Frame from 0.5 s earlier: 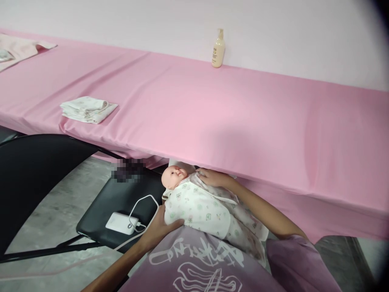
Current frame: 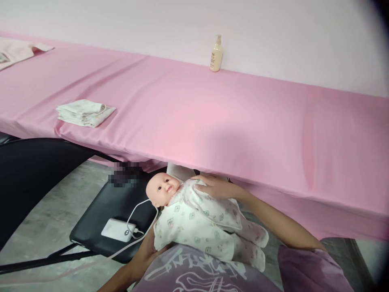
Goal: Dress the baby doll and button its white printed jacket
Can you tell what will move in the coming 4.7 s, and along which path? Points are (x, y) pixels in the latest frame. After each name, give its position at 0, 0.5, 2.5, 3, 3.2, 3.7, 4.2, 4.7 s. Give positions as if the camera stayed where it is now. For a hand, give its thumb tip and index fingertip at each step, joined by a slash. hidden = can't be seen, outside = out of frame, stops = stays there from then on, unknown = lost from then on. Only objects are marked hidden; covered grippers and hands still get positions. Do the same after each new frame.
baby doll in white printed outfit: (199, 216) (207, 218) hidden (225, 108) (225, 109) (226, 105) (228, 99) (230, 98)
right hand: (195, 187)/(191, 179) (216, 203)/(206, 174) unknown

